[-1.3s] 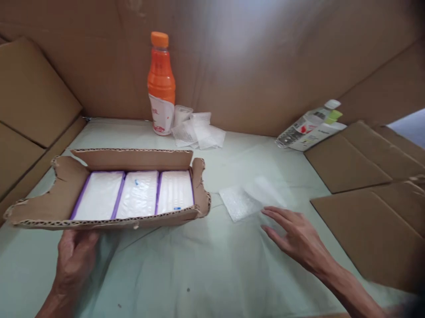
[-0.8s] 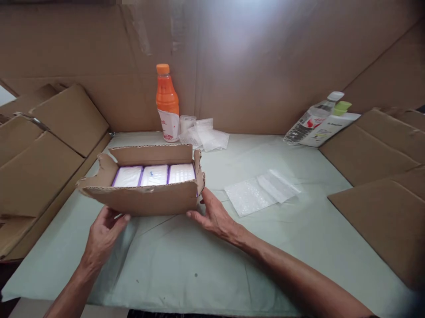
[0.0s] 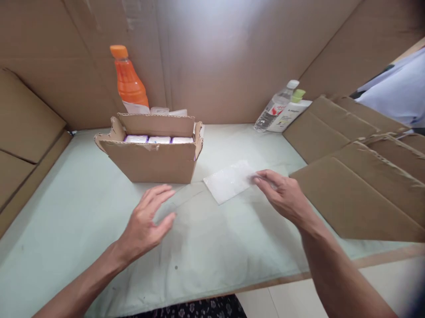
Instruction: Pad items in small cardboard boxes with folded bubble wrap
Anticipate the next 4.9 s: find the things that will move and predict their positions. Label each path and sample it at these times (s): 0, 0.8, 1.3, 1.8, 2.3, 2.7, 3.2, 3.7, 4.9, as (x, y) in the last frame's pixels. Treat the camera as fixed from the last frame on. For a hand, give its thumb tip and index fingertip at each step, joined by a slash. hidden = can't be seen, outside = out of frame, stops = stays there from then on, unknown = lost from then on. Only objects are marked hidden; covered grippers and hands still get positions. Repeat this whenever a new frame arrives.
cardboard box with purple tissue packs: (155, 154) (155, 154) (158, 140) (154, 137) stops
long bubble wrap sheet: (232, 180) (181, 217) (181, 217) (179, 220) (176, 207) (183, 205) (171, 209) (137, 212) (141, 105)
left hand: (172, 211)/(176, 193) (122, 193)/(119, 179) (138, 165)/(133, 151) (140, 226)/(140, 211) (128, 200)/(123, 181) (150, 223)/(155, 207) (129, 211)/(132, 202) (122, 208)/(134, 199) (101, 119)/(99, 111)
right hand: (255, 179)/(249, 181) (219, 192)/(220, 181) (182, 157)/(186, 147) (213, 192)/(214, 187) (213, 199)/(215, 182) (227, 210)/(223, 201) (211, 203)/(214, 197) (144, 200)/(142, 202) (174, 106)/(176, 83)

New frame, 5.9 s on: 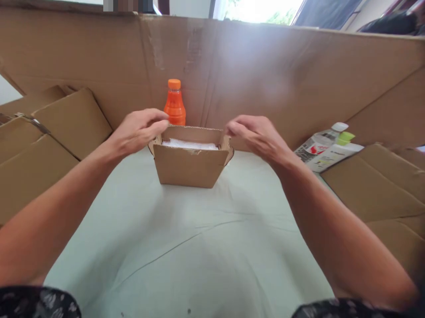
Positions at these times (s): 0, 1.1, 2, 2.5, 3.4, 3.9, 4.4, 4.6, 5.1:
cardboard box with purple tissue packs: (191, 160) (109, 163) (102, 137) stops
cardboard box with red snack packs: (402, 243) (402, 243) (402, 243) (402, 243) (209, 223) (198, 186) (201, 188) (203, 186) (193, 187)
short bubble wrap sheet: hidden (211, 153) (211, 153) (211, 153) (211, 153) (211, 153) (205, 147) (213, 147) (276, 264)
right hand: (228, 131)/(227, 142) (140, 168)/(146, 160) (117, 194)/(119, 184) (304, 231)/(302, 211) (331, 309)/(306, 270) (238, 209)/(223, 209) (206, 145)/(205, 136) (222, 140)/(221, 141) (302, 266)/(293, 263)

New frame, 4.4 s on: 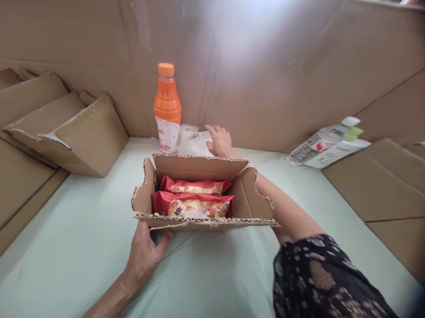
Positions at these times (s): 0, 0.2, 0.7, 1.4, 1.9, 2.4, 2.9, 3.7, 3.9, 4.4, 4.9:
cardboard box with red snack packs: (201, 194) (203, 192) (194, 201) (194, 201) (194, 201) (195, 198) (194, 176) stops
short bubble wrap sheet: (203, 144) (212, 144) (305, 305) (198, 280) (194, 277) (194, 277) (189, 275) (194, 284) (190, 295) (183, 261) (178, 286)
right hand: (204, 142)/(203, 131) (222, 137)/(221, 137) (339, 309)/(326, 303) (214, 297)/(205, 281) (233, 236)/(234, 216) (217, 221)/(220, 208) (208, 282)/(197, 266) outside/(215, 278) outside (205, 313)/(196, 287) (204, 296)/(196, 287)

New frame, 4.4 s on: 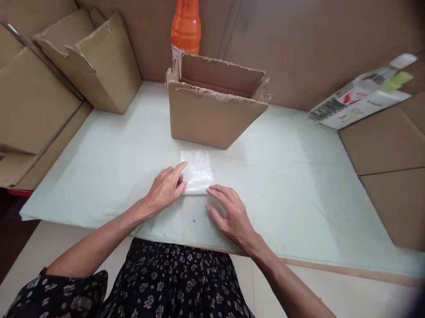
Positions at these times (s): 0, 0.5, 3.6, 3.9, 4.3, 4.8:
cardboard box with red snack packs: (214, 104) (214, 104) (206, 148) (222, 138) (119, 132) (65, 116)
short bubble wrap sheet: (196, 173) (192, 186) (202, 163) hidden hidden hidden
left hand: (181, 180)/(188, 164) (186, 199)/(194, 188) (158, 170)/(144, 143) (183, 168)/(170, 144) (121, 175)/(97, 159) (85, 162)/(52, 150)
right hand: (209, 203)/(204, 188) (210, 193)/(204, 191) (275, 164)/(273, 158) (230, 163)/(235, 160) (161, 140)/(161, 129) (112, 132)/(114, 115)

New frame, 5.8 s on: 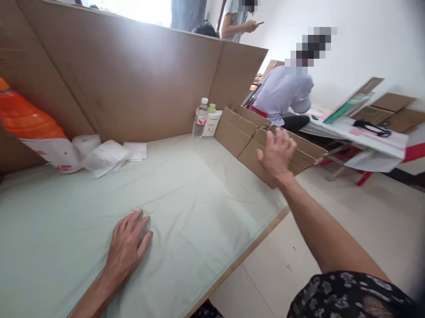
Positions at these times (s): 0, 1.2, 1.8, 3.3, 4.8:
cardboard box with red and orange-white snack bags: (282, 159) (139, 211) (94, 195) (96, 175) (66, 167)
bubble wrap strip: (106, 157) (106, 157) (106, 157) (159, 177) (167, 219)
left hand: (145, 232)/(147, 220) (114, 251)/(107, 230) (79, 244)/(69, 243) (68, 225)/(49, 216) (59, 207)/(45, 198)
right hand: (251, 149)/(257, 138) (183, 215)/(183, 213) (132, 156)/(135, 157) (153, 178)/(149, 170) (126, 176)/(126, 169)

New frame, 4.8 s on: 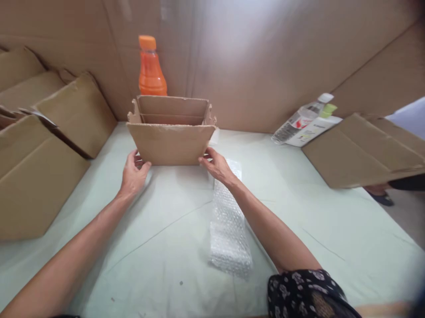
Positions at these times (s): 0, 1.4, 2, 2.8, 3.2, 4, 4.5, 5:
cardboard box with red and orange-white snack bags: (171, 134) (176, 139) (176, 139) (176, 139) (176, 139) (169, 164) (165, 187) (169, 181)
bubble wrap strip: (228, 221) (227, 212) (226, 215) (213, 231) (212, 232) (179, 216) (151, 202) (162, 203)
left hand: (150, 164)/(143, 153) (208, 235)/(212, 215) (212, 240)/(220, 231) (203, 233)/(209, 222) (201, 221)/(203, 212) (136, 187)/(147, 190) (113, 238)/(132, 233) (111, 225)/(100, 199)
right hand: (202, 160)/(201, 152) (229, 248)/(224, 247) (227, 245)/(221, 237) (222, 236)/(216, 226) (218, 230)/(219, 225) unknown

